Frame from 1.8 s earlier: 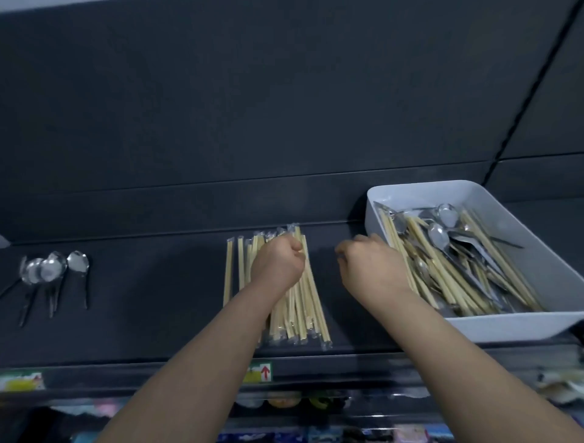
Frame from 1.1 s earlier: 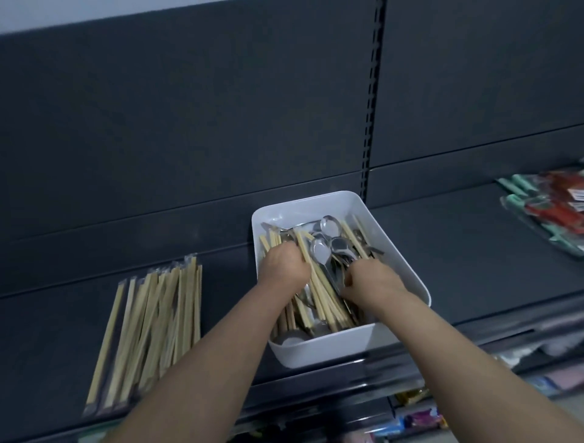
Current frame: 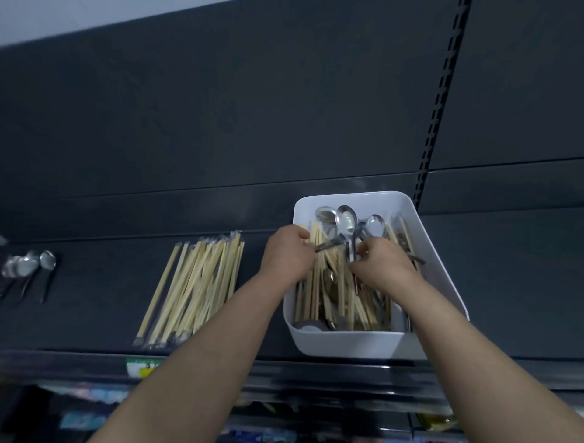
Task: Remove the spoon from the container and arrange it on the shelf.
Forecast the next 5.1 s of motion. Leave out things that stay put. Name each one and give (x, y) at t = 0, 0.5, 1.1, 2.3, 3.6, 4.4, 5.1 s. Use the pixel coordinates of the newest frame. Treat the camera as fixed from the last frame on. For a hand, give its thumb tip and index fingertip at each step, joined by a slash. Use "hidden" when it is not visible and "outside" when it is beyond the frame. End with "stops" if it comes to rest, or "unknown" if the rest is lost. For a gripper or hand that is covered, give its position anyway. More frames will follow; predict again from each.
bunch of steel soup spoons: (349, 232) (385, 230) (384, 243) (427, 226) (436, 220) (246, 236) (57, 292)
small steel spoon: (332, 242) (367, 256) hidden hidden hidden hidden hidden
slim steel spoon: hidden hidden hidden (382, 230) (399, 243) (218, 255) (40, 330)
left hand: (308, 244)/(308, 234) (338, 267)/(343, 274) (366, 255)/(356, 251) (400, 254)/(375, 235) (413, 252)/(391, 236) (222, 256)/(224, 257) (34, 327)/(43, 312)
right hand: (356, 261)/(355, 261) (391, 267)/(389, 256) (401, 277)/(403, 268) (450, 250)/(443, 252) (463, 244)/(453, 243) (264, 258)/(261, 267) (61, 315)/(60, 318)

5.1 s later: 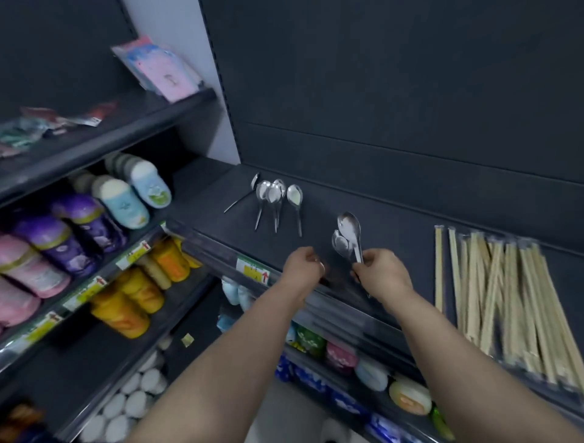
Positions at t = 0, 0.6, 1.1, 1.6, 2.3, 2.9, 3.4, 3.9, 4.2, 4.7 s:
bunch of steel soup spoons: (349, 239) (337, 206) (273, 190) (267, 192) hidden hidden hidden hidden hidden hidden
slim steel spoon: (321, 269) (313, 235) (259, 198) hidden hidden hidden hidden hidden hidden hidden
left hand: (322, 265)/(322, 251) (312, 231)/(303, 236) (260, 196)/(256, 199) (304, 195)/(312, 191) outside outside outside outside outside outside
right hand: (354, 265)/(350, 267) (341, 228)/(337, 228) (274, 202)/(281, 202) (320, 212)/(319, 216) outside outside outside outside outside outside

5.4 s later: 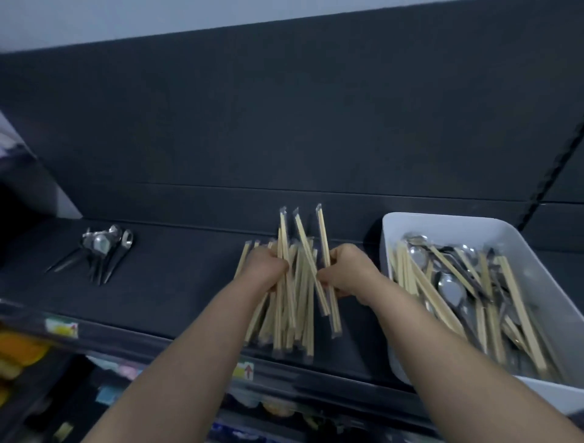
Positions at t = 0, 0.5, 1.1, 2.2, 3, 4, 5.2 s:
bunch of wrapped chopsticks: (285, 272) (257, 297) hidden hidden hidden hidden hidden
two wrapped chopstick pairs: (320, 268) (294, 286) (280, 272) (280, 272) (280, 272) hidden hidden
wrapped wooden chopsticks: hidden hidden hidden (447, 265) (413, 284) (294, 282) hidden
wrapped chopstick pair: hidden hidden hidden hidden (440, 281) (339, 288) (343, 286)
left hand: (281, 268)/(287, 271) (263, 258)/(266, 250) (420, 264)/(430, 267) (440, 255)/(442, 271) (411, 263)/(413, 261) (294, 257)/(290, 250) (421, 278)/(408, 254)
right hand: (323, 275)/(323, 278) (296, 279)/(299, 273) (485, 308)/(468, 299) (504, 308)/(484, 299) (434, 275)/(431, 272) (345, 261)/(341, 264) (476, 295)/(456, 281)

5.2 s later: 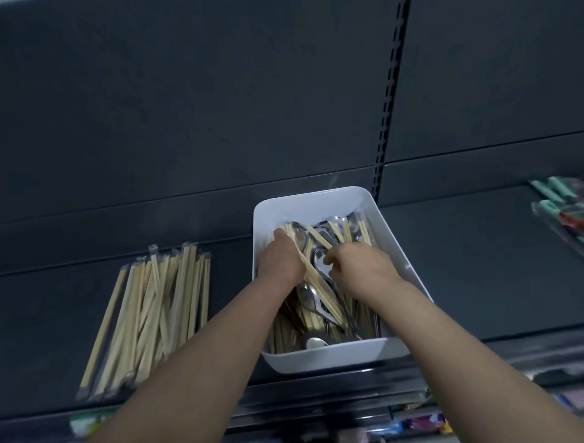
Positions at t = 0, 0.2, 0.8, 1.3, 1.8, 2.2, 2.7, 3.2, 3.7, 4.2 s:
few wrapped chopstick pairs: hidden (304, 262) (280, 228) (302, 272) (229, 243) (142, 296) hidden hidden hidden hidden
wrapped chopstick pair: hidden hidden (328, 284) (331, 256) (240, 228) (181, 307) hidden hidden hidden hidden
pair of steel soup spoons: hidden hidden hidden hidden hidden hidden hidden (326, 272) (344, 275) (343, 253)
left hand: (295, 262)/(282, 239) (310, 270)/(292, 256) (284, 212)/(276, 230) (302, 269)/(299, 264) (228, 220)/(224, 234) (150, 285)/(150, 288) (213, 244)/(227, 238) (289, 264)/(293, 266) (311, 258)/(294, 238) (306, 270)/(296, 262)
right hand: (337, 266)/(322, 256) (332, 272)/(322, 268) (326, 277)/(325, 276) (345, 268)/(336, 257) (259, 245)/(246, 235) (188, 304)/(186, 301) (259, 268)/(254, 262) (346, 298)/(347, 290) (369, 284)/(360, 274) (367, 276)/(364, 277)

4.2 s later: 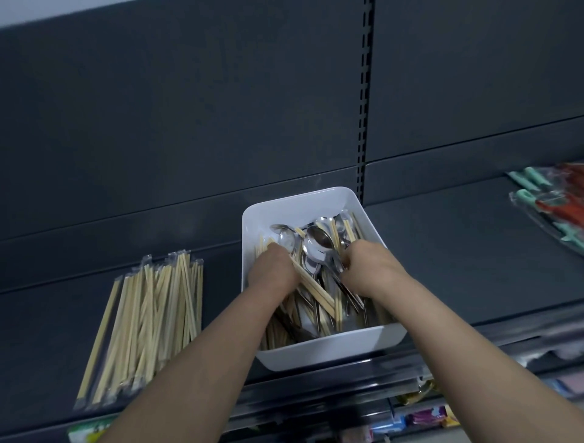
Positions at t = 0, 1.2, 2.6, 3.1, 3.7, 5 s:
pair of steel soup spoons: (328, 251) (324, 275) (317, 236) (237, 222) outside outside
steel spoon: hidden (300, 256) (307, 267) (209, 233) outside outside
left hand: (295, 270)/(285, 263) (286, 270)/(289, 278) (303, 285)/(297, 282) (197, 263)/(204, 264) outside outside
right hand: (352, 272)/(350, 272) (326, 302)/(337, 292) (329, 261)/(336, 255) (250, 248)/(260, 243) outside outside

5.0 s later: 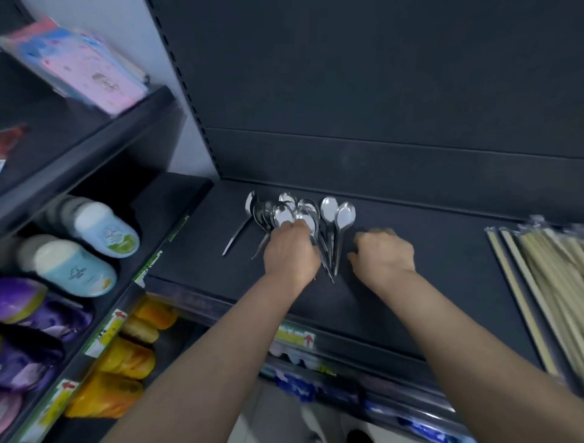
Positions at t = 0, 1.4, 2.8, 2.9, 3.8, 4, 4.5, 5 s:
steel soup spoon: hidden hidden outside outside outside outside (514, 274) (398, 240)
pair of steel spoons: hidden hidden hidden hidden outside outside (461, 282) (350, 233)
left hand: (309, 240)/(305, 232) outside outside outside outside outside (421, 292)/(432, 293) (330, 256)/(337, 252)
right hand: (352, 247)/(358, 241) outside outside outside outside outside (532, 322)/(532, 326) (421, 276)/(409, 273)

